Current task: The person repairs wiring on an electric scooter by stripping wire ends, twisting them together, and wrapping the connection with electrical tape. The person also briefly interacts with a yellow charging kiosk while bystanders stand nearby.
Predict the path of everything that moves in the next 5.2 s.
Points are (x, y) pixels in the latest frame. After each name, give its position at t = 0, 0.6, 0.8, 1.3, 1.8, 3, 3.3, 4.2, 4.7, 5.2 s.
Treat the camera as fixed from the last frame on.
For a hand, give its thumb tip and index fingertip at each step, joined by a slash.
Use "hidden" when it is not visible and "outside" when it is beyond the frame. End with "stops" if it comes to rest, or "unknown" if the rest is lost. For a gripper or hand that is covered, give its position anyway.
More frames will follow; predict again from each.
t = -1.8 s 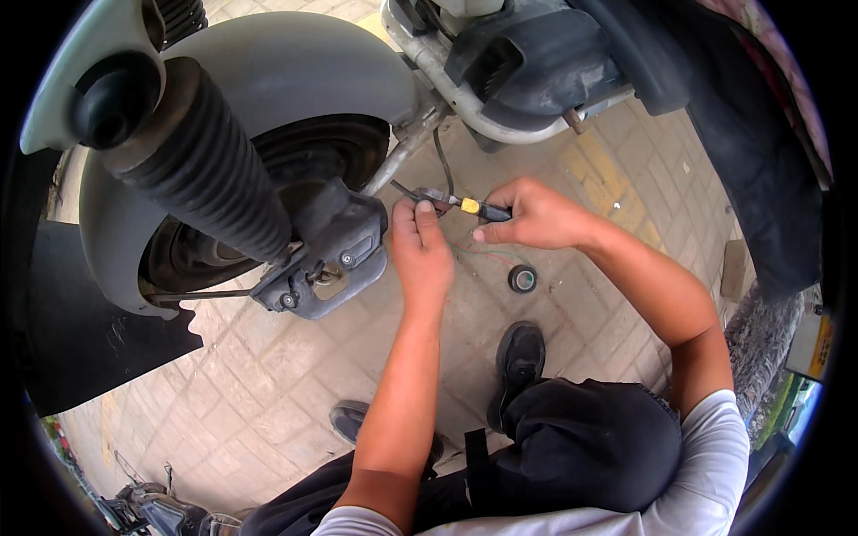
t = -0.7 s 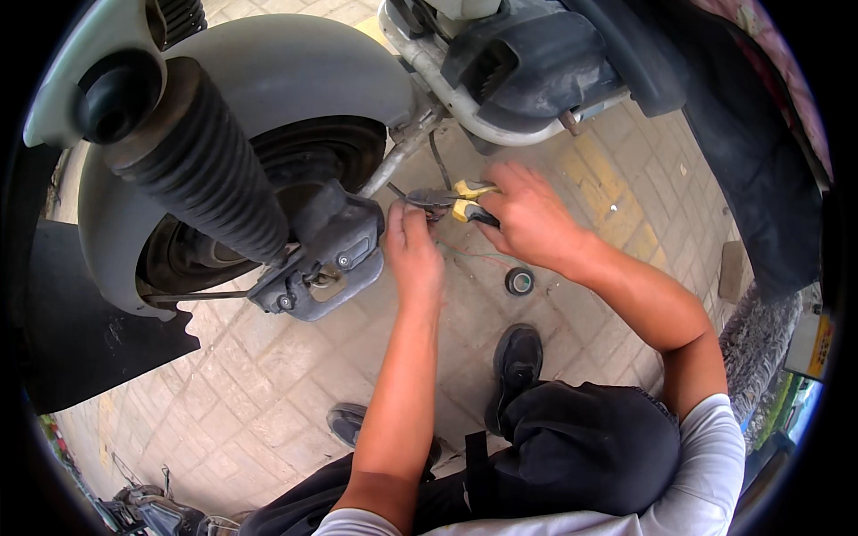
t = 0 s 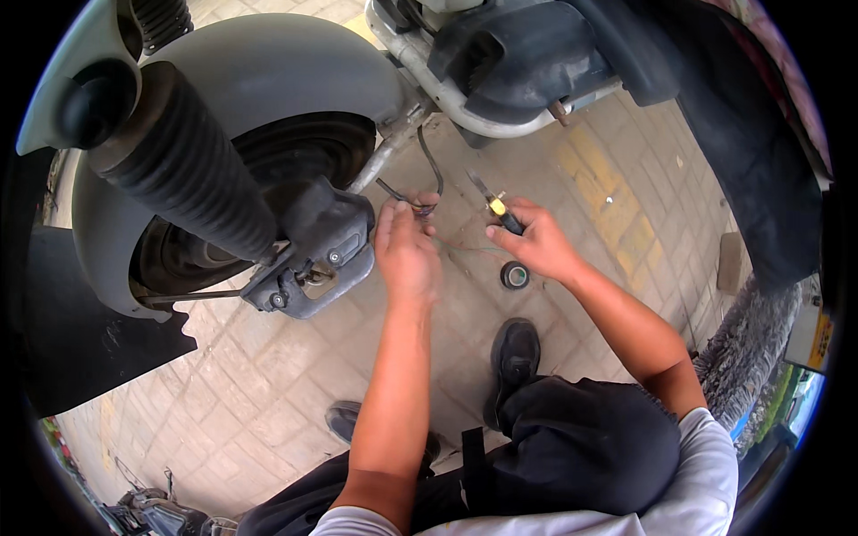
yellow-handled pliers: (497, 208) (506, 240) (527, 249) (562, 265) (629, 316) hidden hidden hidden hidden hidden
thin wire with white connector: (432, 230) (422, 249) (430, 239) (445, 243) (529, 238) hidden hidden hidden hidden hidden
left hand: (406, 206)/(413, 192) (430, 279)/(418, 269) (437, 256)/(429, 245) (441, 251)/(439, 239) (542, 308)/(524, 333) unknown
right hand: (495, 234)/(501, 229) (512, 262)/(520, 252) (526, 267)/(535, 259) (555, 284)/(564, 287) (622, 343)/(616, 356) unknown

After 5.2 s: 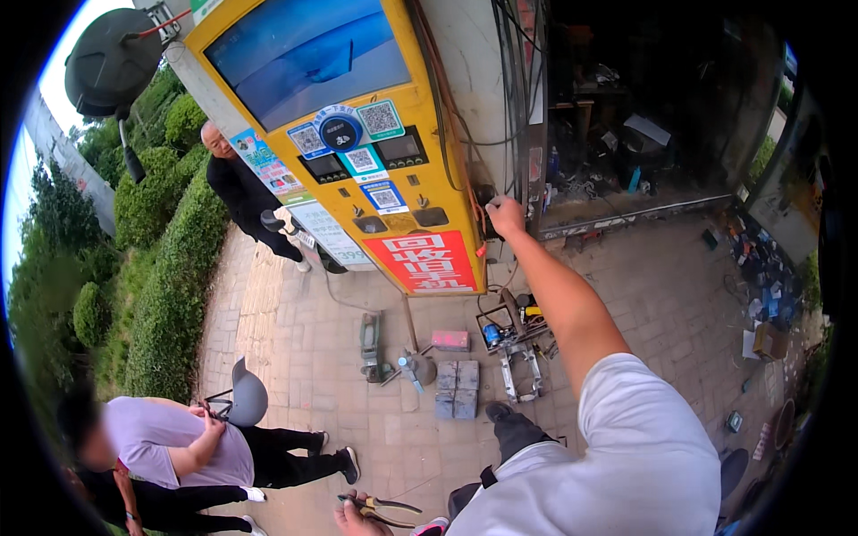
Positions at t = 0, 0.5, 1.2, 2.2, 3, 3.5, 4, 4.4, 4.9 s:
thin wire with white connector: (351, 500) (340, 495) (353, 505) (346, 504) (354, 495) (355, 507) (352, 512) (356, 516) (362, 503)
left hand: (348, 501)/(348, 492) (337, 496)/(337, 488) (349, 507)/(348, 502) (345, 507)/(344, 502) (352, 500)/(353, 499) (353, 512)/(355, 510) (354, 516)/(355, 513) (358, 518)/(359, 516) (356, 508)/(358, 507)
right hand: (488, 207)/(493, 206) (485, 181)/(490, 181) (376, 227)/(378, 226) (374, 228)/(376, 227) (377, 233)/(379, 231) (378, 229)/(380, 226) (377, 227)/(379, 224) (374, 242)/(375, 239) (375, 234)/(377, 232)

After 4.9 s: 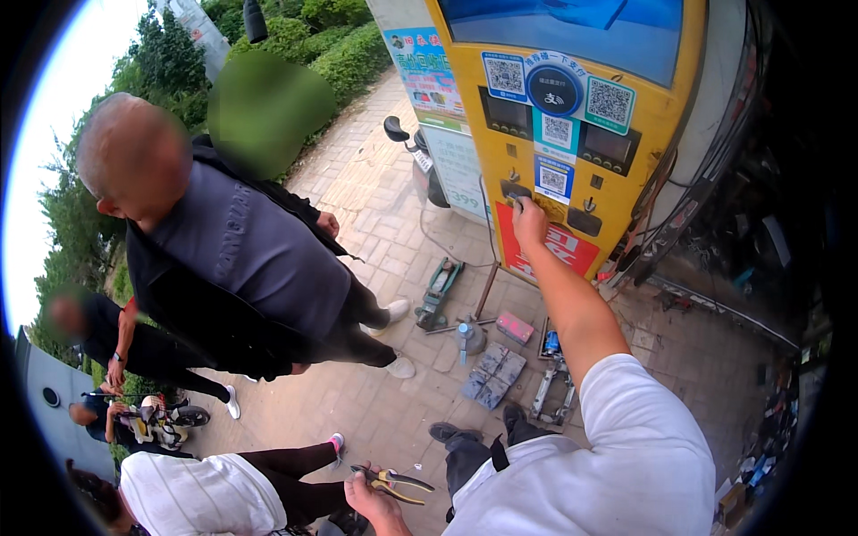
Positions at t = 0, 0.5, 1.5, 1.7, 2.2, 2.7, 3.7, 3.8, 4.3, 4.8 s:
yellow-handled pliers: (387, 481) (383, 487) (389, 485) (389, 486) (385, 496) (381, 498) (378, 490) (380, 492) (380, 491) (390, 477)
thin wire with white connector: (365, 472) (358, 477) (362, 475) (365, 475) (357, 486) (354, 488) (354, 481) (355, 485) (354, 482) (403, 482)
small yellow card: (515, 200) (518, 200) (494, 233) (514, 199) (515, 196) (513, 198) (517, 196) (517, 195) (517, 196) (502, 219)
left hand: (357, 475)/(359, 473) (352, 480)/(355, 479) (359, 479)/(360, 476) (358, 479)/(362, 477) (353, 490)/(354, 488) (353, 492)/(354, 489) (354, 482)/(356, 479) (354, 487)/(355, 484) (352, 486)/(353, 482) (360, 470)/(359, 460)
right hand: (514, 205)/(516, 203) (518, 201)/(521, 199) (499, 232)/(499, 228) (514, 201)/(517, 198) (516, 198)/(519, 195) (517, 198)/(519, 195) (520, 196)/(522, 192) (518, 194)/(521, 189) (519, 196)/(521, 191) (504, 218)/(506, 215)

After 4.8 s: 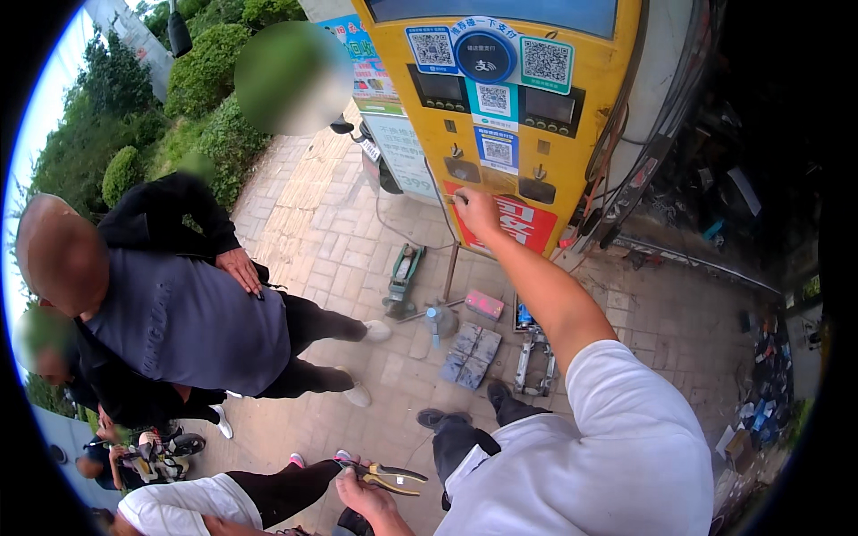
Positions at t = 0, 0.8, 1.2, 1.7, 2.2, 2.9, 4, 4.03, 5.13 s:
yellow-handled pliers: (378, 476) (363, 476) (372, 474) (375, 489) (368, 495) (363, 496) (364, 483) (364, 483) (378, 470)
thin wire with white connector: (391, 478) (381, 481) (368, 456) (349, 482) (383, 484) (375, 475) (386, 476) (385, 476) (395, 455)
small yellow card: (452, 197) (465, 175) (452, 208) (465, 172) (459, 171) (459, 171) (462, 174) (461, 174) (553, 228)
left hand: (347, 472)/(344, 463) (334, 472)/(334, 463) (345, 472)/(348, 474) (348, 487)/(350, 485) (341, 495)/(343, 489) (337, 493)/(334, 482) (336, 482)/(334, 472) (336, 483)/(334, 472) (348, 465)/(351, 451)
right hand: (454, 197)/(455, 193) (465, 175)/(469, 176) (453, 204)/(454, 201) (468, 172)/(472, 168) (459, 174)/(463, 172) (463, 174)/(466, 173) (465, 175)/(468, 174) (465, 175)/(468, 174) (558, 225)/(564, 227)

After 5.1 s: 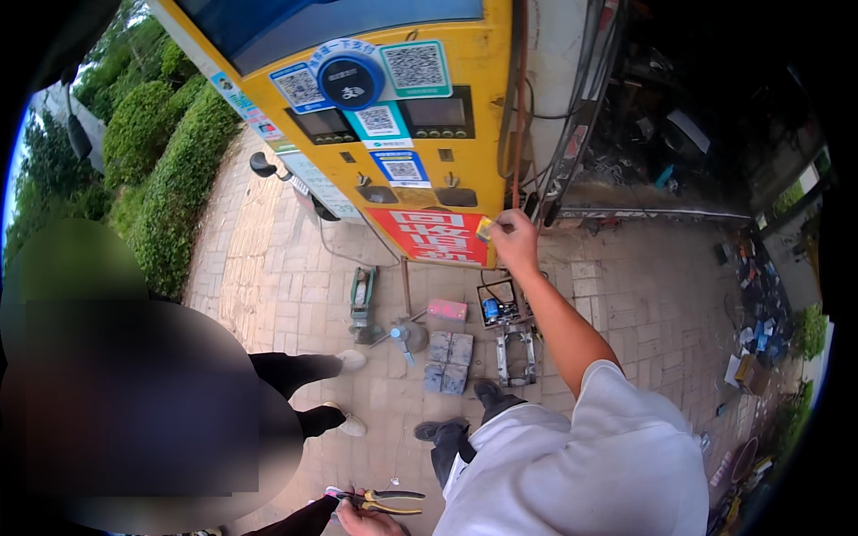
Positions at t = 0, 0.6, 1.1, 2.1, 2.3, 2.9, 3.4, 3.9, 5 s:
yellow-handled pliers: (375, 501) (383, 496) outside hidden hidden hidden hidden hidden outside
thin wire with white connector: (387, 484) (396, 471) (388, 535) hidden hidden hidden hidden hidden hidden
left hand: (345, 503)/(346, 490) (343, 493)/(347, 480) outside unknown
right hand: (490, 224)/(496, 224) (517, 164)/(523, 161) (482, 341)/(487, 334) outside unknown

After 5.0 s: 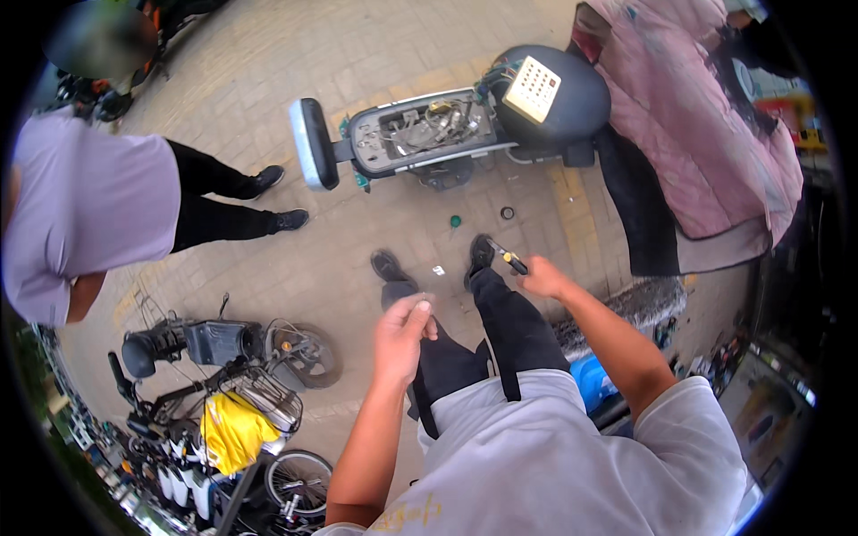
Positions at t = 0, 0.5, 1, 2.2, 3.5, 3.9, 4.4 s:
yellow-handled pliers: (509, 259) (497, 264) (543, 231) (521, 210) stops
thin wire with white connector: (434, 281) (408, 230) (476, 254) (495, 186) (483, 164) (483, 164) (495, 178)
left hand: (427, 305)/(432, 300) (413, 252)/(412, 253) (473, 254)/(472, 253) (480, 178)/(480, 178) (481, 165)/(480, 161) stops
right hand: (520, 282)/(521, 277) (505, 277)/(506, 272) (544, 249)/(546, 246) (498, 177)/(500, 175) (488, 168)/(489, 165) stops

